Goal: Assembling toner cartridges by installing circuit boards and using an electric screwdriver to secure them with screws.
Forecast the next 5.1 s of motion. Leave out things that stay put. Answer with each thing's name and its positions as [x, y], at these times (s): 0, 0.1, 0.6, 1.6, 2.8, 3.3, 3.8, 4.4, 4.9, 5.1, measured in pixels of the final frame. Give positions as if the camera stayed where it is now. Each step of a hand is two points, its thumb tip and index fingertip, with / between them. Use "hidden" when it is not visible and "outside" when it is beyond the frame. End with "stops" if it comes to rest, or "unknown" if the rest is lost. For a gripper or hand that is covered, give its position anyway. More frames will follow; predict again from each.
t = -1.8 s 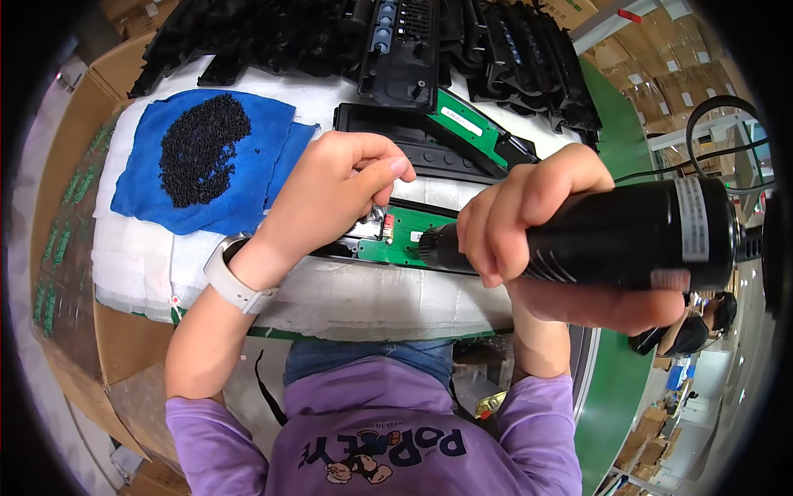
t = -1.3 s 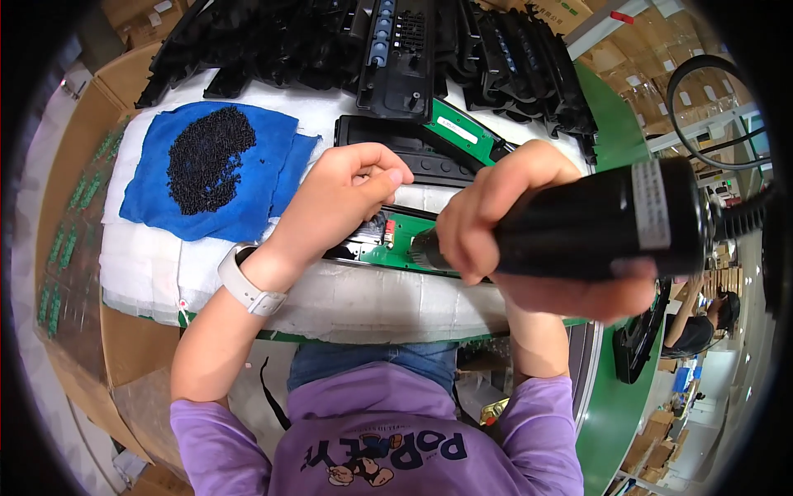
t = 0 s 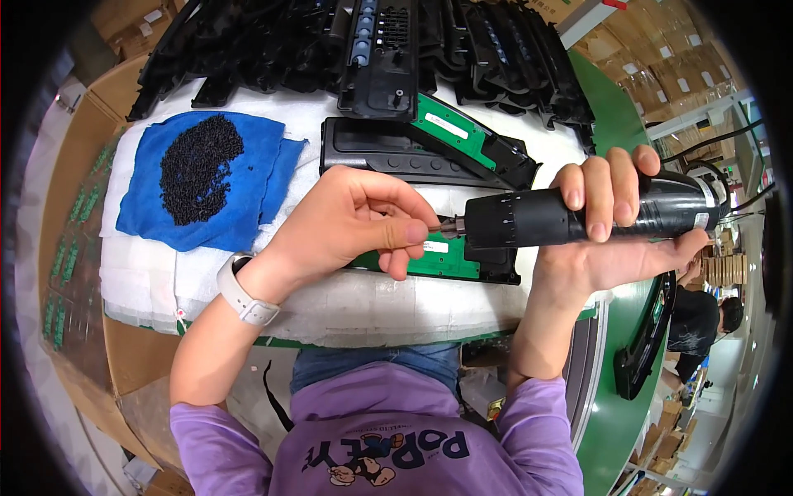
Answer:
black electric screwdriver: [592, 212] [594, 215] [592, 220] [603, 241] [572, 268] [538, 326] [548, 239] [591, 215] [605, 220] [604, 221]
left hand: [424, 231]/[429, 229] [420, 234]/[426, 228] [420, 229]/[424, 221] [422, 241]/[425, 236] [381, 170]/[403, 178] [376, 172]/[395, 170] [360, 141]/[385, 163] [409, 193]/[414, 200] [412, 209]/[413, 205] [415, 215]/[418, 211]
right hand: [710, 246]/[657, 158] [710, 248]/[660, 165] [711, 260]/[665, 167] [716, 310]/[676, 201] [673, 349]/[568, 235] [486, 358]/[487, 326] [670, 340]/[537, 193] [706, 284]/[644, 164] [708, 282]/[680, 173] [707, 279]/[679, 169]

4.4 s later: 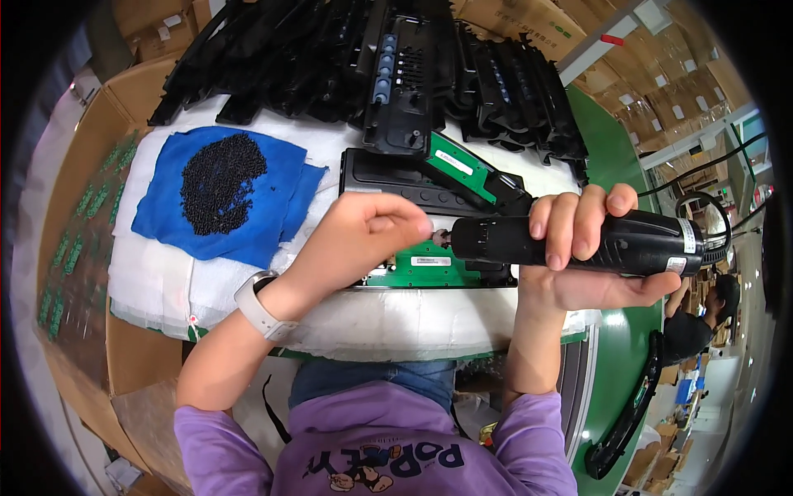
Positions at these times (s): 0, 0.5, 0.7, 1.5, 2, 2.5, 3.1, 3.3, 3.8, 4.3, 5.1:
black electric screwdriver: [576, 242] [588, 246] [586, 246] [557, 194] [515, 171] [562, 201] [586, 219] [583, 220] [553, 216] [503, 244] [573, 234]
left hand: [419, 222]/[422, 228] [421, 236]/[422, 233] [424, 242]/[426, 239] [389, 181]/[399, 199] [371, 176]/[388, 179] [406, 196]/[400, 204] [416, 221]/[411, 223] [415, 224]/[412, 227] [375, 156]/[396, 194] [373, 195]/[391, 175] [376, 164]/[418, 188]
right hand: [682, 295]/[621, 198] [685, 295]/[654, 203] [685, 292]/[653, 200] [659, 216]/[544, 147] [599, 204]/[438, 161] [671, 247]/[549, 155] [692, 268]/[645, 179] [690, 266]/[640, 179] [668, 242]/[544, 161] [629, 323]/[418, 220] [678, 301]/[608, 195]

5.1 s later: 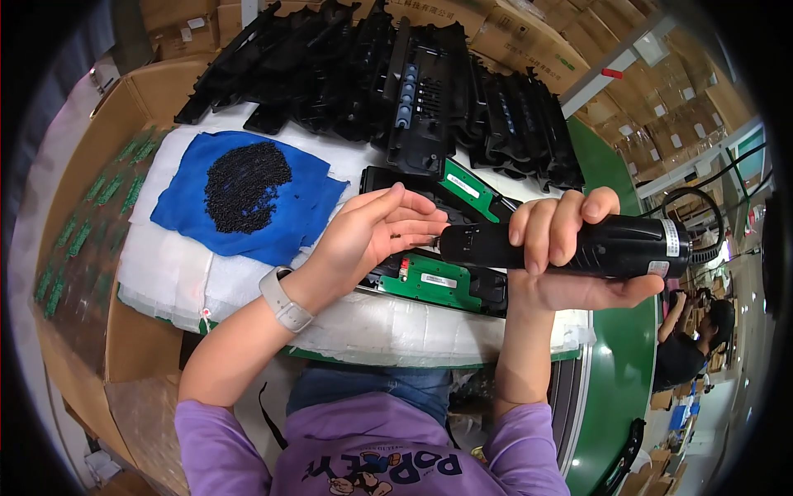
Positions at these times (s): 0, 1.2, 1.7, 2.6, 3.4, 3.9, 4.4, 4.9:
black electric screwdriver: [566, 246] [588, 256] [581, 229] [599, 290] [575, 266] stops
black panel with green circuit board: [466, 188] [466, 188] [466, 188] [466, 188] [466, 188] [465, 190] [454, 197] [449, 227]
black panel with molded buttons: [428, 192] [428, 192] [428, 192] [428, 192] [428, 192] [428, 192] [428, 192] [429, 240]
black panel with blue buttons and orange label: [424, 105] [424, 105] [424, 105] [424, 105] [424, 105] [424, 105] [421, 88] [421, 112]
left hand: [397, 181]/[432, 206] [429, 243]/[432, 248] [435, 274]/[437, 277] [418, 249]/[425, 248] [245, 173]/[245, 167] [402, 214]/[402, 175] [393, 140]/[410, 126] [408, 260]/[423, 240]
right hand: [661, 301]/[594, 209] [671, 310]/[624, 220] [665, 240]/[597, 187] [651, 331]/[558, 275] [561, 277]/[570, 277] [491, 225]/[515, 187] [487, 247]/[495, 198] [480, 263]/[485, 229]

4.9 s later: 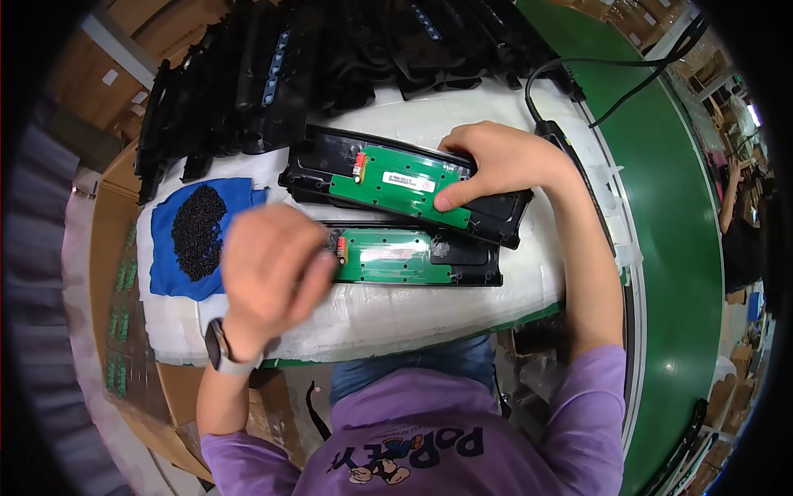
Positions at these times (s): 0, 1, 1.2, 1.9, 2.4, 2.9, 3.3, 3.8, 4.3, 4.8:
black panel with green circuit board: [387, 255] [371, 186] [368, 178] [357, 146] [329, 150] [361, 160] [370, 156] [463, 183] [691, 376] [653, 437]
black panel with green circuit board: [396, 182] [506, 121] [543, 116] [535, 143] [412, 164] [444, 175] [452, 171] [563, 219] [715, 400] [664, 429]
black panel with molded buttons: [372, 208] [464, 131] [498, 136] [502, 134] [365, 150] [404, 142] [413, 136] [521, 176] [709, 327] hidden
black panel with blue buttons and orange label: [287, 77] [287, 77] [287, 77] [287, 77] [287, 77] [302, 114] [321, 145] [262, 149] [274, 151] [300, 170]
small red and white sticker: hidden hidden hidden hidden hidden hidden hidden [243, 155] [243, 160] [277, 168]
left hand: [323, 254]/[321, 229] [324, 175]/[314, 186] [311, 172]/[308, 187] [297, 142]/[319, 160] [310, 161]/[327, 170] [335, 184]/[320, 151] [330, 194]/[299, 144] [223, 168]/[267, 129] [211, 180]/[287, 136] [242, 173]/[316, 147]
right hand: [445, 211]/[453, 163] [535, 153]/[542, 128] [556, 161]/[556, 146] [533, 174]/[483, 172] [400, 184]/[376, 168] [437, 180]/[402, 167] [448, 173]/[412, 153] [559, 224]/[520, 193] [712, 345]/[709, 330] [722, 349]/[727, 363]

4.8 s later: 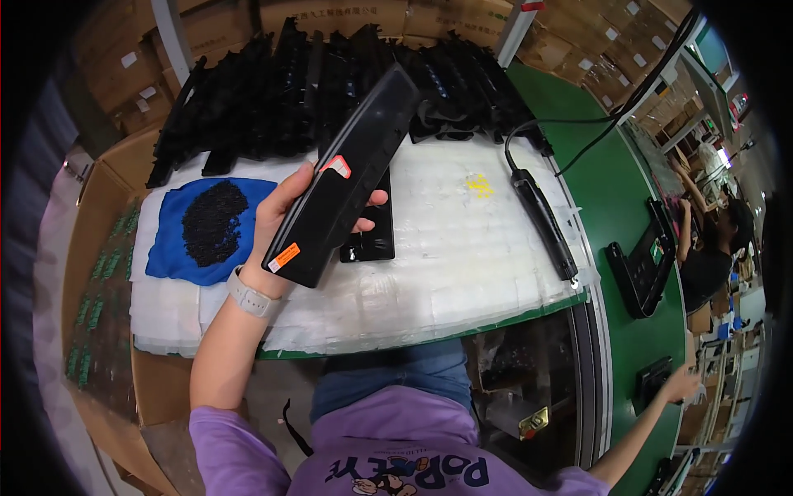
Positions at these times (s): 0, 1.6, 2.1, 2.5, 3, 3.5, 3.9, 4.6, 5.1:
black panel with blue buttons and orange label: [343, 176] [362, 258] [365, 254] [367, 252] [368, 248] [366, 235] [369, 234] [370, 231] [370, 227]
small red and white sticker: [336, 166] hidden hidden hidden [392, 235] [384, 218] [386, 219] [390, 219] [441, 167]
left hand: [307, 162]/[367, 158] [370, 209]/[401, 228] [378, 203]/[397, 229] [373, 207]/[398, 232] [369, 205]/[403, 229] [362, 200]/[391, 218] [369, 209]/[388, 221] [360, 201]/[392, 217] [346, 208]/[397, 219]
right hand: [689, 360]/[696, 371] [398, 233]/[395, 221] [398, 232]/[399, 217] [403, 237]/[406, 224] [402, 229]/[406, 220] [405, 229]/[413, 208] [394, 223]/[402, 215] [405, 215]/[413, 213] [453, 166]/[457, 166]

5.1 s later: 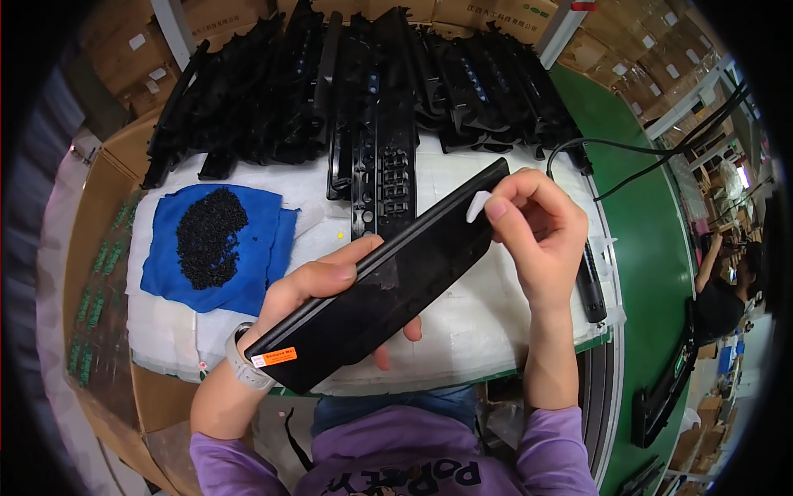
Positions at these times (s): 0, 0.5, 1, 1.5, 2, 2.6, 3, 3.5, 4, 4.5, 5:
black panel with blue buttons and orange label: [384, 279] [383, 270] [381, 261] [377, 274] [383, 283] [377, 271] [385, 261] [381, 258] [423, 361] [402, 368] [421, 328]
black panel shell with button holes: [387, 176] [387, 176] [387, 176] [387, 176] [387, 176] [387, 176] [387, 176] [387, 176] [387, 176] [397, 191] [478, 186]
small red and white sticker: [477, 206] [448, 252] hidden hidden hidden [518, 276] [487, 294] [449, 315] stops
left hand: [353, 267]/[417, 267] [338, 259]/[417, 247] [327, 261]/[402, 240] [337, 276]/[413, 252] [347, 282]/[417, 257] [341, 262]/[414, 246] [333, 258]/[410, 236] [312, 263]/[405, 233] [373, 408]/[389, 368] [361, 408]/[382, 377] [386, 374]/[406, 337]
right hand: [491, 205]/[496, 206] [461, 253]/[462, 231] [416, 305]/[405, 291] [427, 316]/[406, 291] [446, 292]/[447, 282] [530, 250]/[515, 248] [521, 257]/[512, 254] [523, 186]/[524, 160] [537, 182]/[526, 157] [417, 200]/[414, 202] [519, 185]/[510, 174]

